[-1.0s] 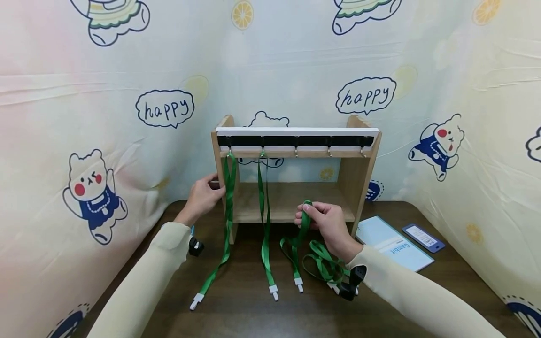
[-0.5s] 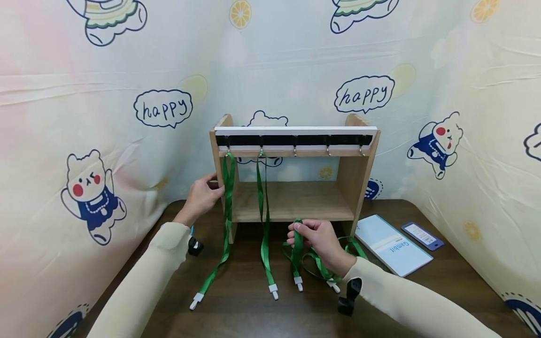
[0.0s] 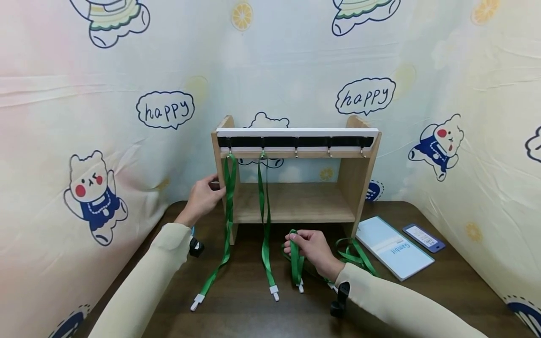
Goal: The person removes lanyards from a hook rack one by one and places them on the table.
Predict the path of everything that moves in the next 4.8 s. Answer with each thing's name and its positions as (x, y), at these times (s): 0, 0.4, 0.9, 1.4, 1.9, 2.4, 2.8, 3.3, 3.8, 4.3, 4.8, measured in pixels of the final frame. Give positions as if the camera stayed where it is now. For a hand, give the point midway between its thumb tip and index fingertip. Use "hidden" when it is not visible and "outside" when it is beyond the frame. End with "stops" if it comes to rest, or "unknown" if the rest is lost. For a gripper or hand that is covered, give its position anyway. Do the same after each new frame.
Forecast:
right hand: (280, 238) (282, 234) (282, 234) (283, 233) (284, 232) (284, 225) (293, 189) (288, 161) (274, 159) (261, 162) (251, 163)

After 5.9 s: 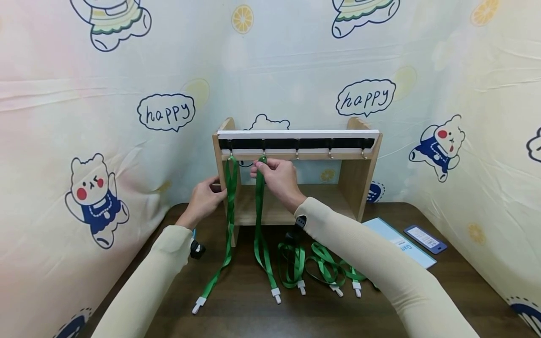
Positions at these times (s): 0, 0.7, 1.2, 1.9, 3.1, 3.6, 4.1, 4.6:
green lanyard with white clip: (260, 230) (260, 234) (268, 244) (270, 254) (262, 272) stops
right hand: (246, 163) (247, 175) (254, 202) (252, 225) (243, 249) (251, 241) stops

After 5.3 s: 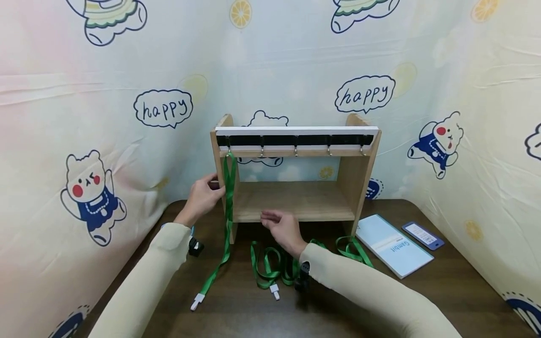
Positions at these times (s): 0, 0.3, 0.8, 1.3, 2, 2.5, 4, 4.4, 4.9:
green lanyard with white clip: (228, 230) (228, 230) (228, 230) (227, 229) (225, 229) (226, 228) (243, 239) (239, 248) (225, 257)
right hand: (253, 217) (244, 191) (225, 165) (218, 159) (211, 161) (215, 160) (220, 192) (213, 212) (201, 226)

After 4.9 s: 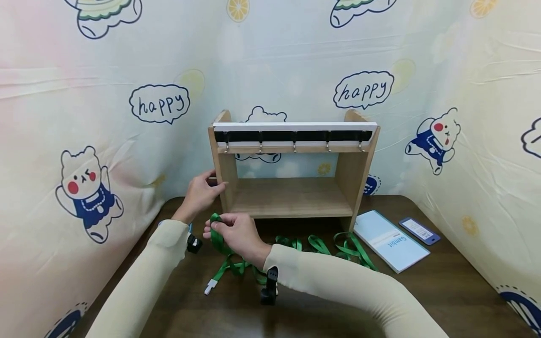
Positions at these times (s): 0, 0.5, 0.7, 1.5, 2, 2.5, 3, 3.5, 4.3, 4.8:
green lanyard with white clip: (224, 253) (225, 262) (226, 262) stops
right hand: (200, 223) (203, 229) (208, 231) (216, 234) (219, 234) (220, 234) (226, 226) (243, 213) (279, 198) (314, 189)

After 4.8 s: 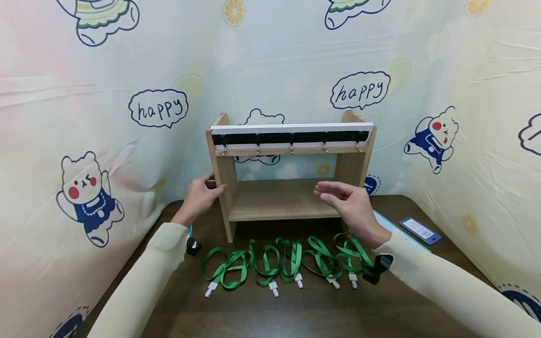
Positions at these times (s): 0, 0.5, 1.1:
right hand: (311, 190) (342, 179) (372, 167)

